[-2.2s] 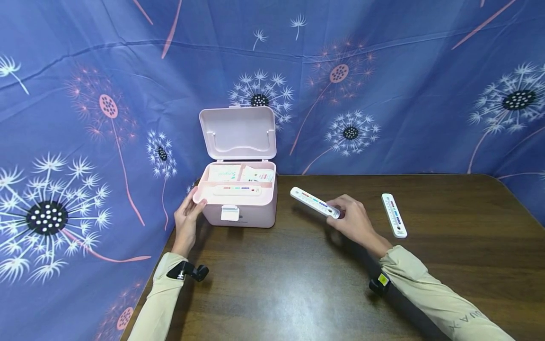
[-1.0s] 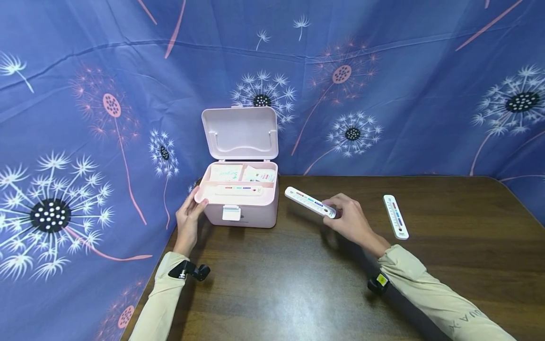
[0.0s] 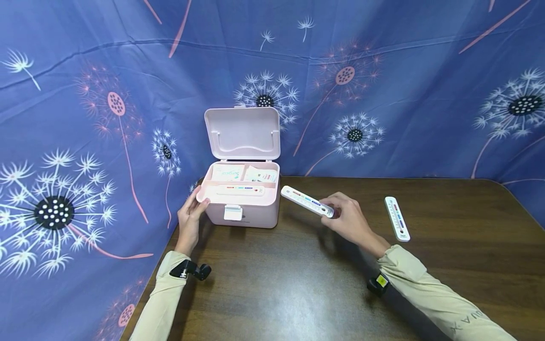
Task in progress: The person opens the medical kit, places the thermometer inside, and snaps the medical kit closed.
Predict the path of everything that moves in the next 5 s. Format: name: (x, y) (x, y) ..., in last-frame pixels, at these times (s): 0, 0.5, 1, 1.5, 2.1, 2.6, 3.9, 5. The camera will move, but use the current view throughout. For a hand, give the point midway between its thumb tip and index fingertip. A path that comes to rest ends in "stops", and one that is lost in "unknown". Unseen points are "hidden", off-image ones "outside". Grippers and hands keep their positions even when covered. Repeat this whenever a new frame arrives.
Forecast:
white thermometer case: (307, 202) (306, 201) (304, 200) (301, 200) (298, 199) (296, 199) (289, 198) (282, 198)
right hand: (328, 211) (326, 211) (325, 210) (322, 209) (319, 208) (317, 207) (311, 206) (304, 205)

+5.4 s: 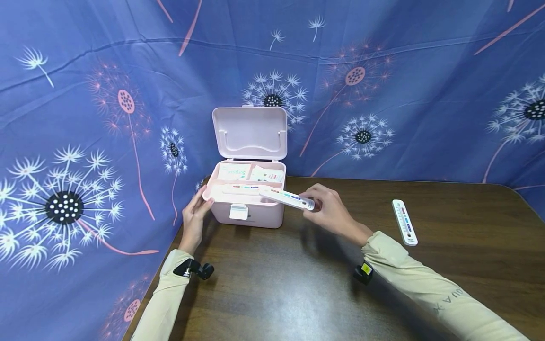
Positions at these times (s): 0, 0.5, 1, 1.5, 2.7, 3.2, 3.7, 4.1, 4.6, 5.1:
white thermometer case: (286, 198) (283, 196) (278, 195) (273, 195) (256, 194) (250, 191) (247, 192) (245, 194) (241, 194) (239, 194)
right hand: (308, 205) (304, 203) (299, 202) (294, 200) (276, 197) (271, 195) (268, 195) (267, 196) (263, 196) (261, 199)

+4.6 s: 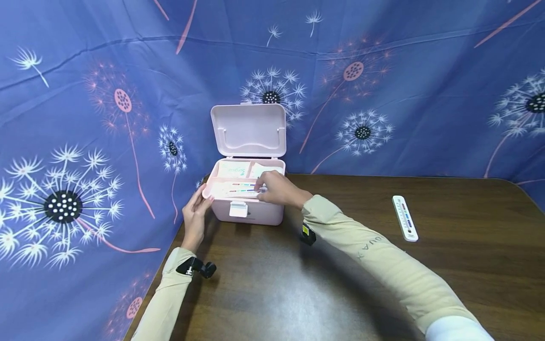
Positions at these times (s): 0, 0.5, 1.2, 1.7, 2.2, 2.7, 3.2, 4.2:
right hand: (262, 194) (260, 197) (263, 197) (264, 197) (267, 198) (265, 198) (271, 195) (298, 201)

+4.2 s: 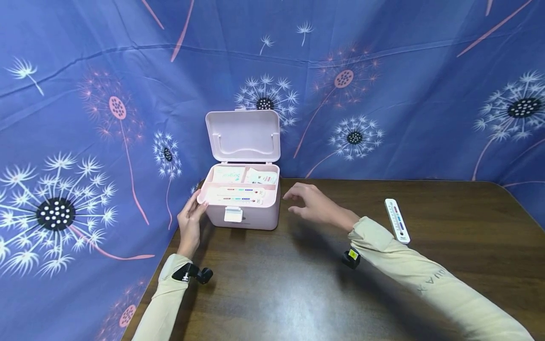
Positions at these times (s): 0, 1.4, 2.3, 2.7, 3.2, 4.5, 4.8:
right hand: (292, 204) (321, 215) (334, 221) (340, 222) (346, 224) (368, 228) (372, 230)

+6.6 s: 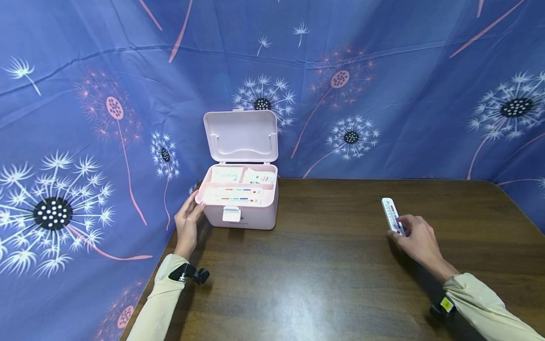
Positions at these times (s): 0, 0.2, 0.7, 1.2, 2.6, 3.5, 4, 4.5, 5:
white thermometer case: (393, 219) (395, 219) (394, 218) (387, 218) (369, 216) (359, 216) (355, 216) (349, 215) (342, 214)
right hand: (402, 229) (405, 230) (403, 230) (401, 231) (388, 227) (380, 227) (376, 226) (372, 225) (366, 225)

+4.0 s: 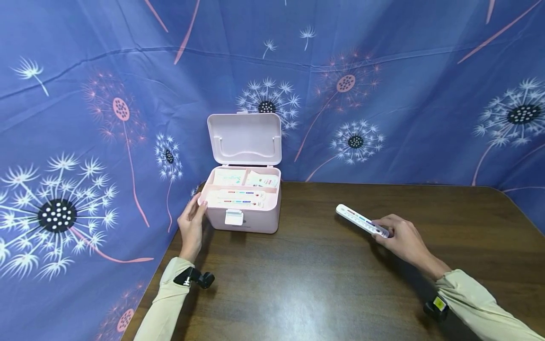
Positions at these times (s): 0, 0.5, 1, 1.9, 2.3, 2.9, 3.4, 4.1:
white thermometer case: (362, 222) (357, 221) (351, 220) (343, 219) (338, 217) (332, 216) (326, 215) (318, 212)
right hand: (381, 231) (377, 230) (370, 230) (362, 227) (357, 224) (351, 223) (344, 221) (336, 218)

